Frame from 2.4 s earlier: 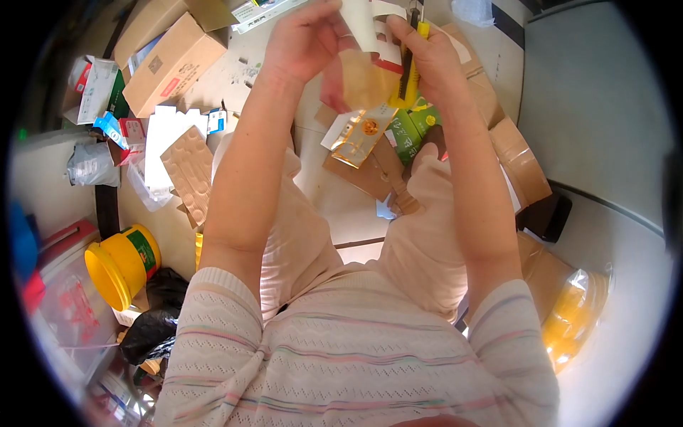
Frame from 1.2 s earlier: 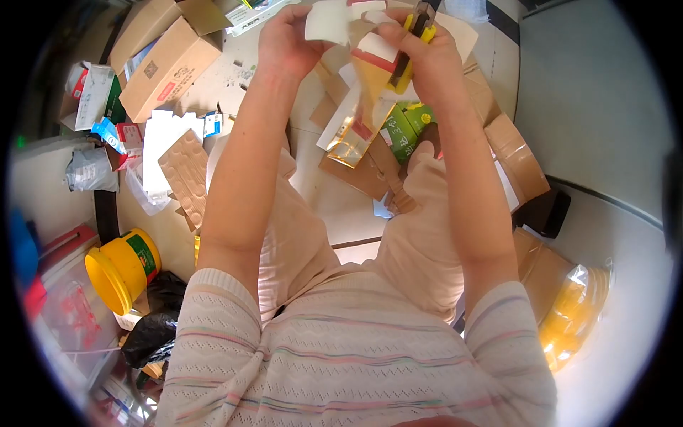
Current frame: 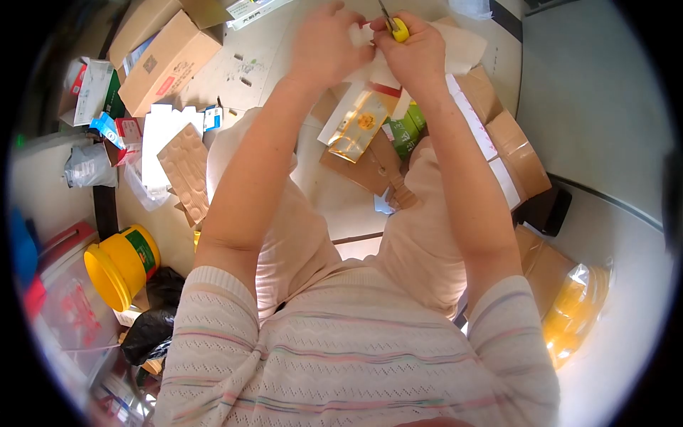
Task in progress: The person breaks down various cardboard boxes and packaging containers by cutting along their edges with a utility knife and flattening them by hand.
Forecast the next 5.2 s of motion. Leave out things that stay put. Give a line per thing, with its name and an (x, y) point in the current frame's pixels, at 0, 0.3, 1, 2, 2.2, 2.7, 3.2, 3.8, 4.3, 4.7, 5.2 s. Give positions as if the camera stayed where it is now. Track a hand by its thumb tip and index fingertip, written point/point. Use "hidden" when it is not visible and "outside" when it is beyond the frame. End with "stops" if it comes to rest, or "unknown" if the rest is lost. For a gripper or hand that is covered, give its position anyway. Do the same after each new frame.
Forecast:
yellow utility knife: (397, 28) (398, 28) (407, 34) (513, 75) (509, 73) (397, 41) (416, 39) (437, 29) (428, 32) (426, 31) (414, 42)
red and gold Taishan carton: (411, 53) (410, 60) (368, 43) outside (392, 8) (327, 39) (368, 23) (355, 86) (330, 72) (329, 74) (342, 38)
left hand: (360, 41)/(361, 15) (362, 43)/(362, 20) (346, 20)/(334, 15) outside (290, 13)/(274, 6) (369, 16)/(370, 15) (371, 48)/(388, 20) (391, 47)/(392, 39) (354, 9)/(341, 4) (343, 3)/(342, 1) (338, 6)/outside
right hand: (376, 31)/(375, 26) (379, 32)/(377, 26) (374, 30)/(387, 15) (512, 42)/(512, 41) (502, 48)/(502, 40) (367, 56)/(385, 24) (385, 49)/(395, 23) (411, 27)/(414, 32) (399, 32)/(403, 38) (400, 37)/(404, 39) (391, 47)/(396, 32)

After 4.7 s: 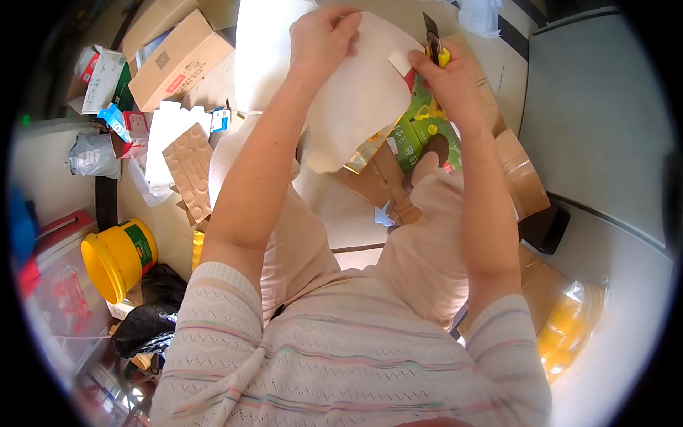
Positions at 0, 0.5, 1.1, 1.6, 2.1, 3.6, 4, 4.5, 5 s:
yellow utility knife: (437, 50) (424, 60) (424, 78) (420, 82) (431, 74) (438, 85) (433, 86) (423, 70) (469, 80)
red and gold Taishan carton: (341, 85) (356, 52) (340, 48) (333, 35) (387, 78) (387, 75) (361, 92) (364, 122) (383, 119)
left hand: (359, 18)/(358, 15) (354, 20)/(357, 13) (393, 50)/(402, 35) (389, 55)/(400, 46) (390, 43)/(388, 48) (373, 43)/(383, 35) (377, 45)/(385, 39) (365, 41)/(376, 40) (366, 45)/(375, 40)
right hand: (412, 54)/(415, 56) (402, 64)/(408, 49) (404, 52)/(400, 51) (402, 60)/(397, 61) (414, 56)/(405, 55) (422, 67)/(416, 64) (410, 62)/(401, 62) (398, 91)/(397, 61) (464, 44)/(466, 43)

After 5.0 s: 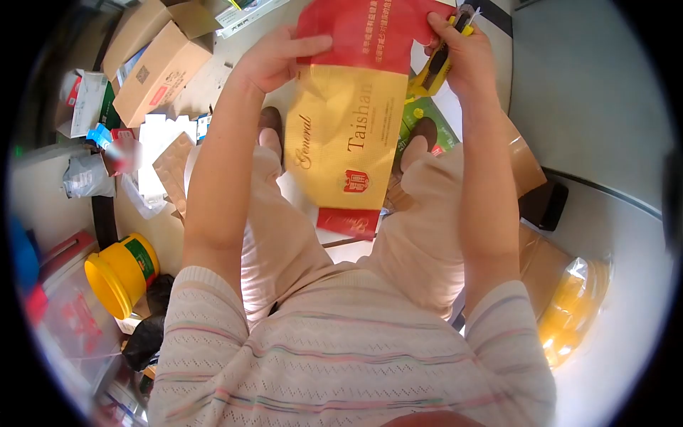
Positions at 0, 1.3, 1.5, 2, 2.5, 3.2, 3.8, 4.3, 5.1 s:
yellow utility knife: (440, 56) (487, 37) (499, 41) (435, 54) (388, 65) (375, 63) (357, 64) (411, 61) (424, 53)
red and gold Taishan carton: (352, 107) (384, 28) (383, 20) (369, 6) (313, 4) (149, 106) (172, 201) (181, 149) (181, 149)
shiny silver and gold carton: (346, 122) (346, 122) (346, 122) (346, 122) (346, 122) (346, 122) (346, 122) (346, 122) (369, 99)
left hand: (323, 34)/(336, 27) (357, 48)/(343, 42) (363, 63)/(344, 70) (320, 14)/(326, 16) (295, 15)/(295, 14) (134, 129)/(135, 121) (169, 224)/(163, 228) (317, 55)/(311, 48) (343, 100)/(341, 100)
right hand: (429, 18)/(433, 18) (467, 24)/(473, 19) (478, 27)/(484, 22) (444, 15)/(447, 16) (368, 37)/(371, 34) (369, 16)/(360, 10) (342, 21)/(335, 18) (414, 10)/(409, 8) (411, 16)/(410, 16)

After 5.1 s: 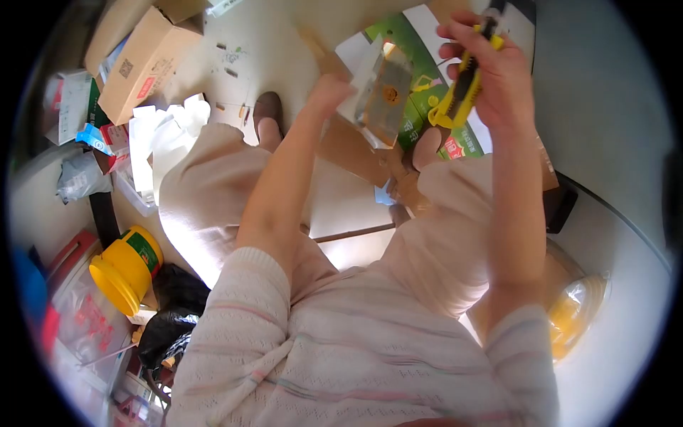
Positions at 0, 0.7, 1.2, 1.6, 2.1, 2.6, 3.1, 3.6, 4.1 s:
yellow utility knife: (468, 73) (363, 56) (379, 45) (404, 36) (432, 35) (449, 83) (441, 79) (432, 56) (452, 74)
shiny silver and gold carton: (382, 91) (314, 38) (325, 42) (349, 57) (344, 127) (302, 6) (302, 23) (323, 133) (322, 153)
left hand: (353, 91)/(350, 89) (283, 24)/(284, 9) (292, 25)/(294, 6) (311, 81)/(328, 60) (380, 64)/(395, 47) (376, 70)/(387, 44) (377, 98)/(383, 51) (320, 69)/(334, 51) (305, 68)/(321, 53)
right hand: (460, 22)/(455, 17) (320, 97)/(344, 20) (365, 65)/(372, 51) (388, 46)/(398, 45) (388, 37)/(400, 33) (423, 27)/(436, 29) (413, 29)/(418, 37) (393, 72)/(398, 50) (411, 101)/(407, 73)

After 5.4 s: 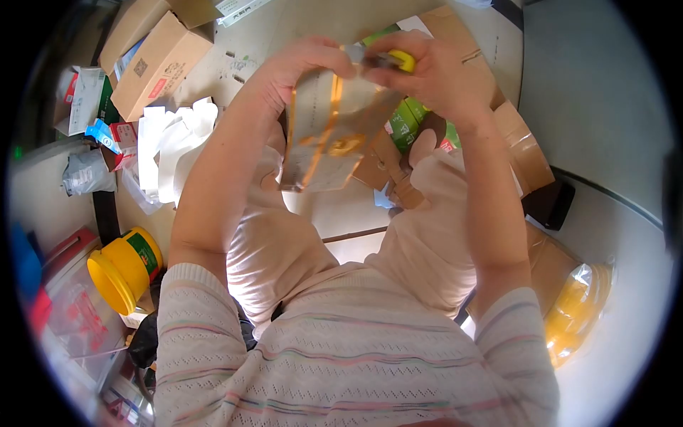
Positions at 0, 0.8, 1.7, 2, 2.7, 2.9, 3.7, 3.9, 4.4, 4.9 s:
yellow utility knife: (395, 61) (405, 50) (454, 50) (455, 63) (414, 82) (426, 74) (348, 75) (348, 64) (445, 23) (435, 70)
shiny silver and gold carton: (333, 126) (324, 128) (361, 92) (385, 66) (356, 68) (378, 56) (334, 52) (343, 51) (373, 98) (351, 89)
left hand: (344, 60)/(346, 59) (355, 63)/(361, 55) (368, 84)/(370, 74) (360, 124)/(379, 112) (378, 101)/(379, 98) (380, 100)/(384, 94) (263, 12)/(264, 6) (266, 12)/(267, 5) (354, 139)/(376, 103) (382, 147)/(389, 139)
right hand: (369, 72)/(374, 54) (379, 57)/(384, 55) (437, 26)/(440, 33) (448, 26)/(444, 31) (400, 39)/(400, 49) (424, 23)/(419, 24) (317, 114)/(330, 39) (330, 94)/(339, 35) (417, 22)/(411, 7) (431, 9)/(427, 14)

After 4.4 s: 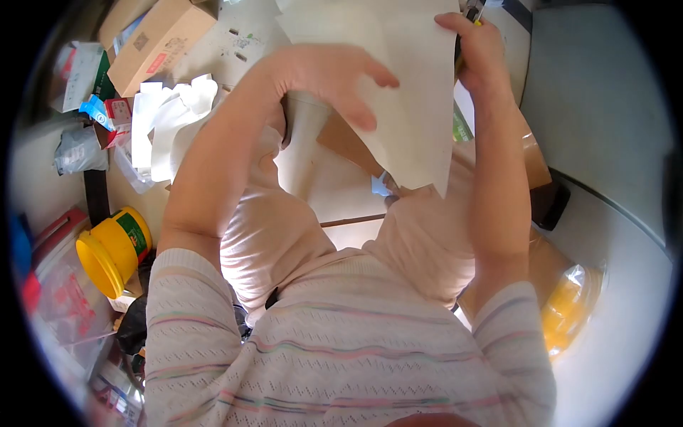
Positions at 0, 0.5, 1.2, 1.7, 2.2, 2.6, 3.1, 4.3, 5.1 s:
yellow utility knife: (470, 16) (452, 60) (417, 41) (434, 34) (429, 36) (424, 39) (422, 52) (432, 65) (429, 71)
shiny silver and gold carton: (390, 80) (367, 69) (343, 80) (358, 71) (370, 52) (372, 66) (342, 91) (342, 76) (375, 71)
left hand: (369, 119)/(392, 85) (394, 130)/(401, 124) (371, 35)/(375, 28) (378, 42)/(382, 38) (387, 56)/(380, 53) (378, 53)/(374, 51) (370, 66)/(370, 63) (354, 42)/(362, 48) (380, 37)/(384, 22)
right hand: (442, 10)/outside (455, 1)/(449, 5) (393, 49)/(405, 35) (406, 39)/(408, 36) (404, 44)/(405, 41) (404, 46)/(405, 47) (404, 64)/(391, 52) (399, 66)/(387, 51) (395, 43)/(396, 45)

